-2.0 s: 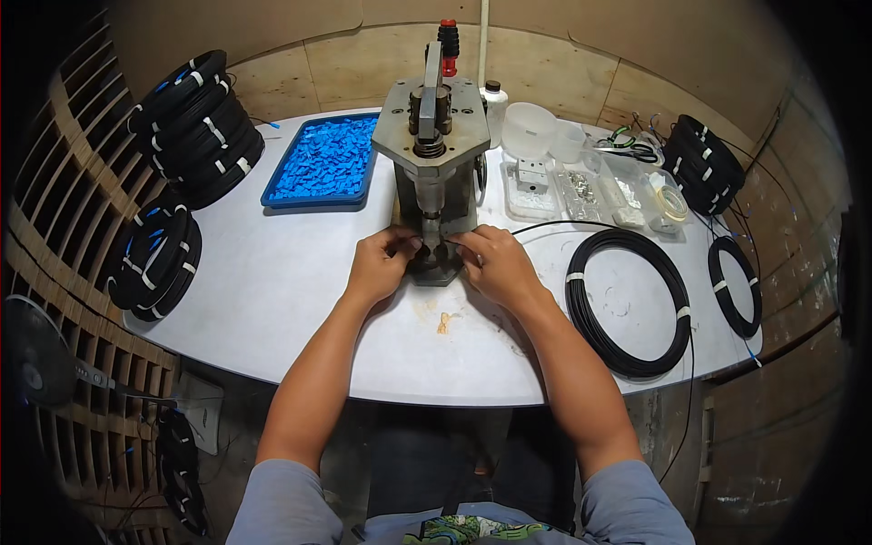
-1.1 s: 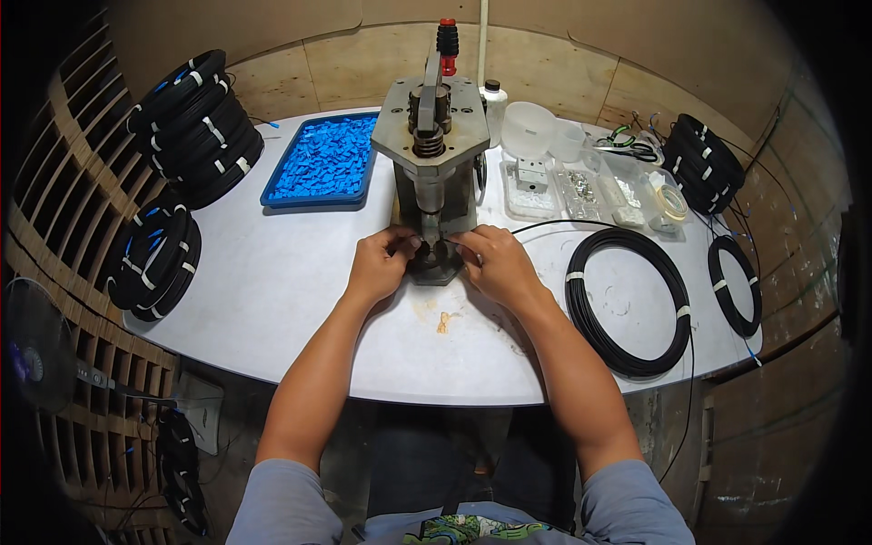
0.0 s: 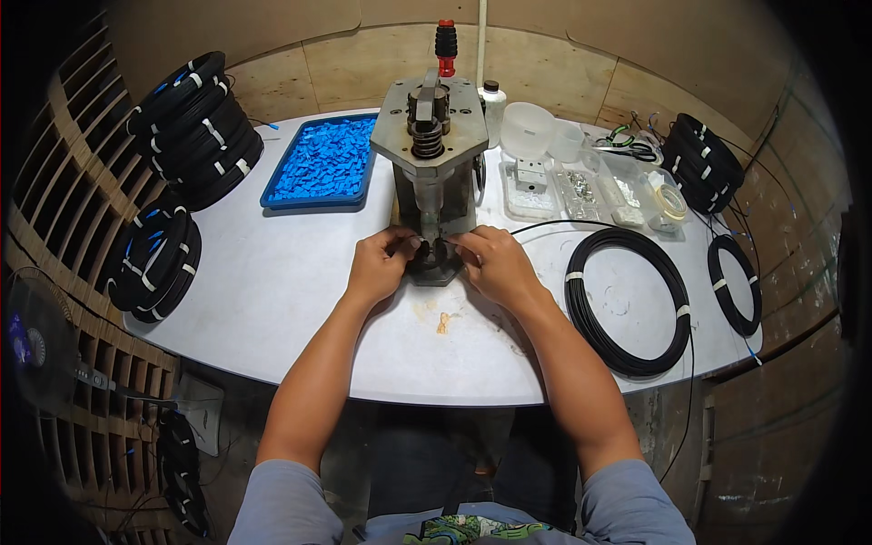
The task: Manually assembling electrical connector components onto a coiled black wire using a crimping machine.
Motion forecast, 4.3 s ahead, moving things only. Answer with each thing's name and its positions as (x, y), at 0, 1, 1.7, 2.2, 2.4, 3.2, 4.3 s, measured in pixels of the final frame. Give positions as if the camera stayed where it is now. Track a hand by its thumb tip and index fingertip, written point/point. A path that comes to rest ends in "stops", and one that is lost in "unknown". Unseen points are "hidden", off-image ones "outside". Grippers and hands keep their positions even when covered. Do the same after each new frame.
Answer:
small white and metal connector: hidden hidden (429, 240) (428, 245) (427, 251) (431, 267) (432, 259)
left hand: (414, 244)/(415, 239) (415, 244)/(415, 239) (415, 243)/(415, 239) (417, 245)/(416, 241) (417, 254)/(416, 248) (421, 272)/(419, 266) (422, 265)/(420, 259)
right hand: (468, 254)/(455, 242) (467, 254)/(455, 242) (468, 254)/(456, 242) (468, 256)/(459, 244) (469, 262)/(461, 250) (464, 273)/(462, 264) (464, 266)/(467, 260)

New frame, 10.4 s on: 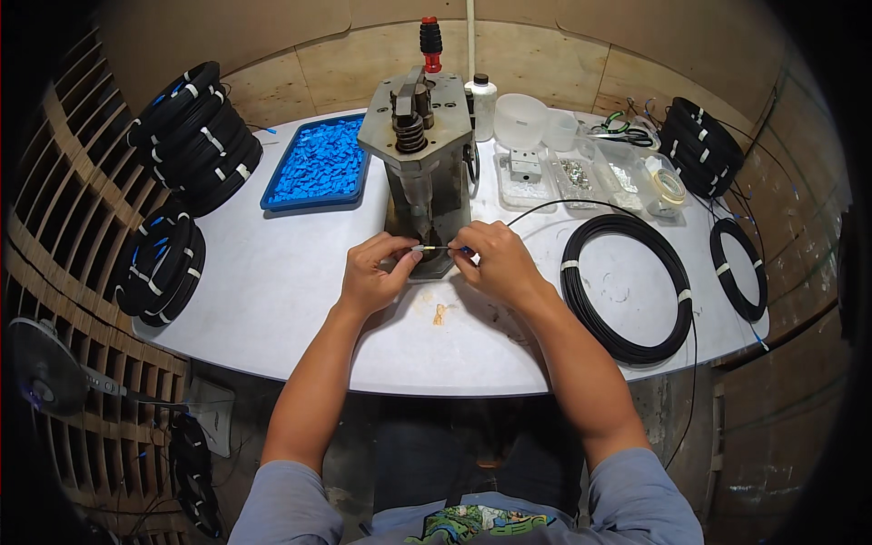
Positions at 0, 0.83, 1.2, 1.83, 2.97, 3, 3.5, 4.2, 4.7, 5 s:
small white and metal connector: (424, 248) (422, 248) (423, 249) (422, 247) (423, 246) (423, 246) (422, 245) (423, 247) (438, 220) (506, 181)
right hand: (459, 255)/(461, 251) (458, 255)/(461, 252) (457, 257)/(459, 252) (453, 254)/(453, 247) (452, 250)/(453, 247) (452, 250)/(453, 247) (454, 250)/(455, 246) (453, 254)/(454, 247) (466, 229)/(463, 219) (504, 198)/(507, 186)

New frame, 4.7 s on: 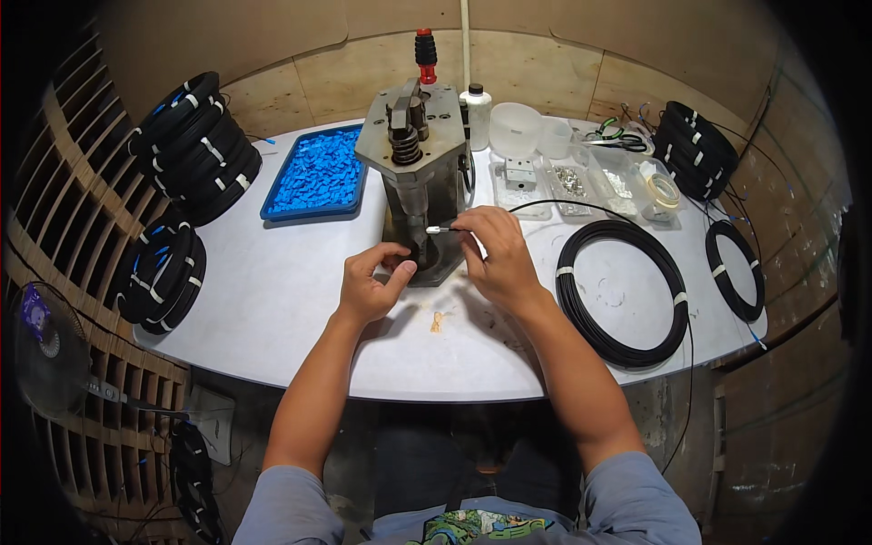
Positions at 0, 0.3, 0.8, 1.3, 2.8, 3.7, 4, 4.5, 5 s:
coiled black cable: (621, 293) (630, 292) (648, 291) (651, 283) (626, 292) (629, 321) (613, 311) (620, 308) (635, 291)
small white and metal connector: (435, 229) (500, 190) (621, 101) (614, 82) (548, 44) (550, 50) (530, 40) (556, 59) (583, 70)
left hand: (411, 264)/(404, 254) (403, 262)/(399, 263) (469, 263)/(461, 269) (590, 160)/(587, 138) (577, 121)/(576, 124) (586, 125)/(589, 128) (562, 114)/(566, 122) (571, 134)/(568, 142) (591, 156)/(595, 166)
right hand: (462, 238)/(459, 227) (498, 207)/(502, 195) (606, 127)/(602, 120) (601, 117)/(597, 111) (640, 251)/(652, 243) (658, 290)/(670, 291) (620, 260)/(630, 248) (586, 199)/(581, 187) (587, 112)/(580, 116)

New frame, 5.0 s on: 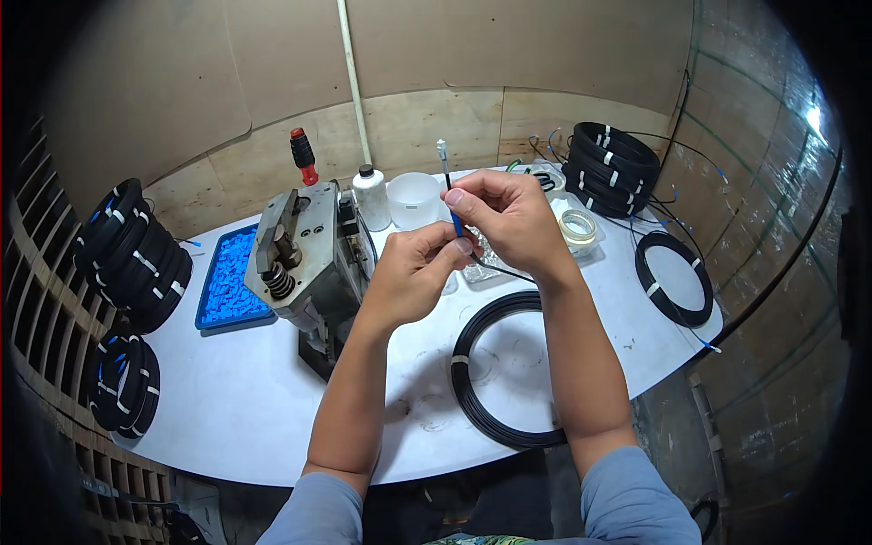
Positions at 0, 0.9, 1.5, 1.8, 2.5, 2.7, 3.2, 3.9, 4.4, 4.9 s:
coiled black cable: (529, 369) (531, 374) (531, 372) (529, 373) (529, 373) (527, 374) (527, 371) (529, 373) (523, 380) (511, 381)
small white and metal connector: (441, 149) (461, 152) (461, 179) (458, 183) (481, 189) (467, 187) (473, 188) (499, 171) (496, 180) (492, 194)
left hand: (463, 241)/(472, 247) (466, 247)/(462, 246) (468, 275)/(463, 274) (467, 276)/(462, 276) (465, 260)/(463, 259) (464, 268)/(467, 266) (465, 268)/(467, 268) (471, 260)/(452, 256) (454, 261)/(438, 244) (190, 219)/(190, 211)
right hand: (448, 198)/(444, 201) (465, 208)/(458, 209) (462, 230)/(459, 241) (459, 235)/(458, 245) (467, 234)/(459, 230) (464, 237)/(461, 235) (467, 232)/(468, 239) (488, 217)/(471, 224) (499, 222)/(484, 232) (491, 239)/(483, 249)

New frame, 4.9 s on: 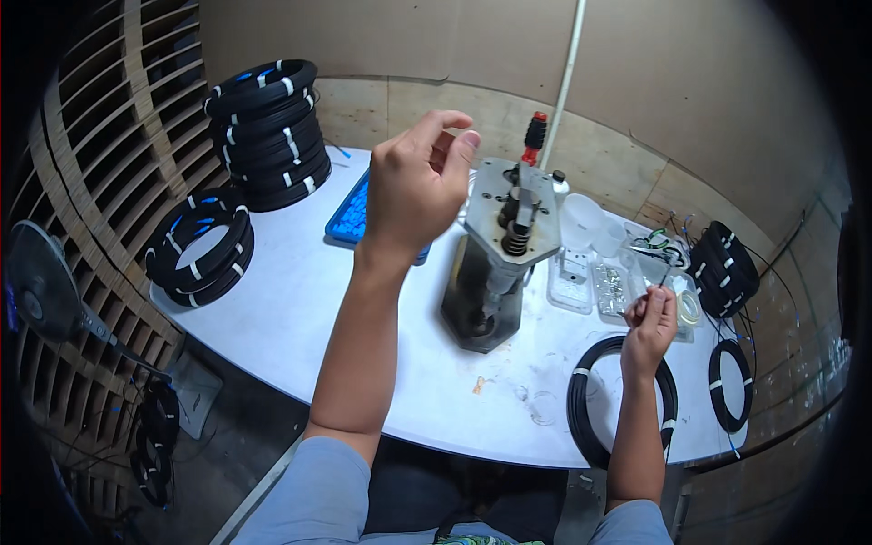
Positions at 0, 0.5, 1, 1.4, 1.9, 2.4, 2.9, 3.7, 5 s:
coiled black cable: (621, 405) (610, 395) (609, 395) (614, 395) (626, 403) (642, 407) (643, 403) (637, 404) (635, 405)
small white and metal connector: (673, 258) (668, 269) (659, 274) (654, 278) (649, 270) (653, 268) (639, 265) stops
small blue connector housing: hidden hidden hidden hidden (530, 132) (651, 234) (639, 264) (635, 262) (632, 258)
left hand: (472, 138)/(467, 130) (416, 208)/(413, 206) (419, 223)/(414, 223) (420, 204)/(417, 201) (531, 132)/(528, 118) (648, 238)/(652, 216) (638, 266)/(641, 248) (635, 265)/(638, 249) (632, 261)/(636, 244)
right hand: (658, 290)/(648, 294) (655, 301)/(642, 306) (646, 307)/(635, 312) (642, 304)/(632, 310) (633, 305)/(627, 302) (642, 301)/(638, 295) (635, 297)/(627, 295) stops

